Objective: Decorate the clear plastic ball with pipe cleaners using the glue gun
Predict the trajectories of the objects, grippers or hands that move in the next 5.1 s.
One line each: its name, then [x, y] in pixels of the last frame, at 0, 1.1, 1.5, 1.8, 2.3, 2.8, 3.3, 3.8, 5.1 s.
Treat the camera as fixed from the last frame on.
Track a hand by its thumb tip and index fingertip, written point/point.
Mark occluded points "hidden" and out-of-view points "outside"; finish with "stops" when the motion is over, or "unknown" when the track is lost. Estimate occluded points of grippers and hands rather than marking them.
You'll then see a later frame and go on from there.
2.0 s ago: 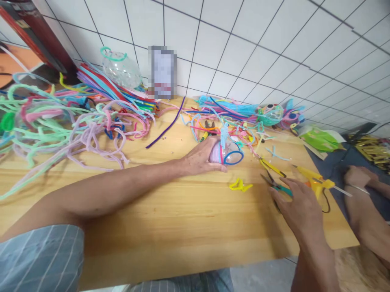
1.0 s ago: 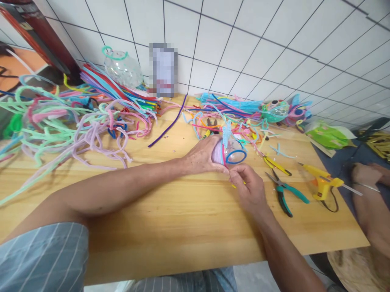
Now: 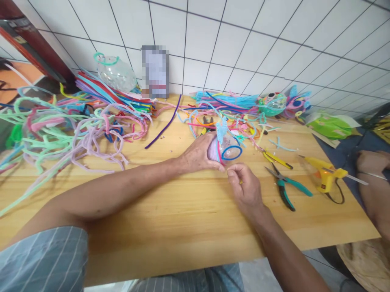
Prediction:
left hand: [227, 175]/[224, 135] [228, 172]/[224, 136] [228, 168]/[224, 133] [228, 162]/[221, 132] [208, 138]/[208, 124] [281, 182]/[259, 154] [257, 203]/[249, 205] [271, 215]/[259, 210] [221, 158]/[207, 133]
right hand: [229, 172]/[227, 171] [228, 172]/[226, 173] [251, 172]/[247, 178] [276, 160]/[276, 174] [281, 158]/[278, 156] [273, 174]/[262, 178] [259, 207]/[255, 214] [262, 198]/[266, 209] [237, 153]/[240, 138]

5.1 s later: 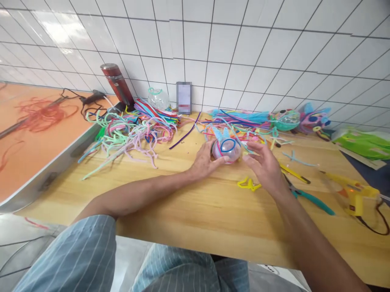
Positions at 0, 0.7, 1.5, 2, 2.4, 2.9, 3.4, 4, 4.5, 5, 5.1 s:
clear plastic ball with blue pipe cleaner ears: [227, 149] [235, 154] stops
teal-handled pliers: [298, 193] [298, 193] [298, 193] [298, 195] [304, 201] [247, 185] [247, 184] [247, 184] [246, 183] [252, 186] [260, 187]
left hand: [229, 161]/[218, 141] [233, 164]/[233, 147] [234, 167]/[229, 148] [233, 166]/[231, 146] [238, 177]/[232, 146] [237, 178]/[232, 146] [237, 177]/[233, 146] [238, 175]/[232, 146] [238, 174]/[232, 146] stops
right hand: [242, 156]/[246, 145] [238, 166]/[244, 150] [251, 161]/[250, 151] [291, 199]/[302, 193] [298, 203]/[299, 196] [249, 184]/[242, 189] [248, 183]/[242, 191] [248, 182]/[241, 190] [248, 182]/[243, 190] [256, 185]/[247, 189] [263, 185]/[254, 185]

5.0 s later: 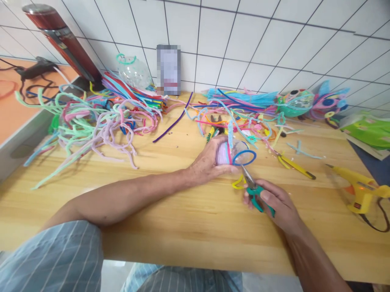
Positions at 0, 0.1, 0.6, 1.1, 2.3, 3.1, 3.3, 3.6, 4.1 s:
clear plastic ball with blue pipe cleaner ears: [233, 152] [234, 152] [235, 153] [234, 155] [228, 155] [244, 156] [267, 148] [296, 150] [271, 149]
teal-handled pliers: [255, 191] [265, 191] [285, 183] [297, 190] stops
left hand: [237, 175]/[231, 138] [237, 173]/[231, 138] [234, 170]/[232, 140] [234, 172]/[233, 142] [233, 160]/[223, 144] [228, 158]/[230, 139] [228, 139]/[220, 149] [237, 136]/[213, 158] [269, 194]/[239, 124]
right hand: [261, 190]/[247, 190] [268, 188]/[255, 185] [273, 176]/[276, 168] [249, 154]/[252, 160] [241, 164]/[241, 158] [255, 162]/[250, 146] [285, 159]/[278, 145] [329, 164]/[310, 148] [296, 162]/[285, 145]

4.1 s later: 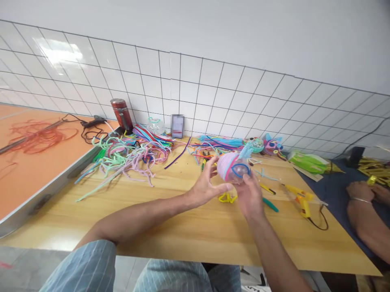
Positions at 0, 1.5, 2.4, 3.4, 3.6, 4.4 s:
clear plastic ball with blue pipe cleaner ears: [233, 168] [220, 171] [219, 171] [216, 170] stops
left hand: [231, 186]/[218, 156] [223, 185]/[212, 161] [221, 181]/[212, 162] [218, 176]/[209, 163] stops
right hand: [242, 172]/[240, 166] [221, 175]/[229, 167] [221, 174]/[228, 168] [221, 177]/[223, 167] [217, 178]/[223, 166] [216, 179]/[224, 166]

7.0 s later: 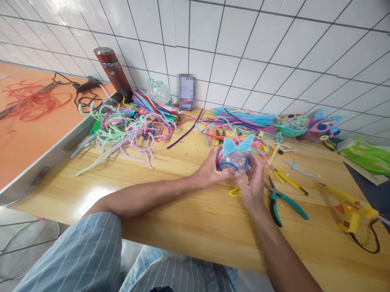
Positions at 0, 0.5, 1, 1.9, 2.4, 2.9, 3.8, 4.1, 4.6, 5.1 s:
clear plastic ball with blue pipe cleaner ears: [233, 159] [233, 158] [232, 159] [233, 163] [235, 172] [237, 174] [231, 165] stops
yellow glue gun: [353, 208] [353, 208] [353, 208] [353, 208] [353, 208] [327, 205] [277, 198] [272, 200] stops
left hand: [237, 172]/[228, 148] [236, 169]/[227, 152] [237, 172]/[226, 154] [235, 174]/[226, 155] [235, 184]/[229, 162] [242, 189]/[235, 159] [236, 178]/[226, 159] [235, 180]/[227, 160] stops
right hand: [234, 172]/[247, 154] [232, 170]/[248, 152] [235, 171]/[247, 153] [268, 175]/[270, 164] [389, 250]/[381, 258] unknown

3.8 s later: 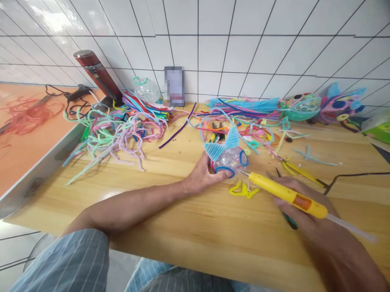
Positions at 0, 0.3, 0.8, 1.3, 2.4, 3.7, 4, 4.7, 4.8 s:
yellow glue gun: [286, 195] [280, 197] [278, 197] [279, 197] stops
right hand: [271, 194]/[269, 189] [268, 197]/[267, 194] [267, 196]/[267, 195] [269, 195]/[269, 196] [269, 195]/[272, 198] [272, 195]/[274, 196] [274, 195]/[276, 196] [274, 196]/[273, 198] [273, 196]/[273, 198]

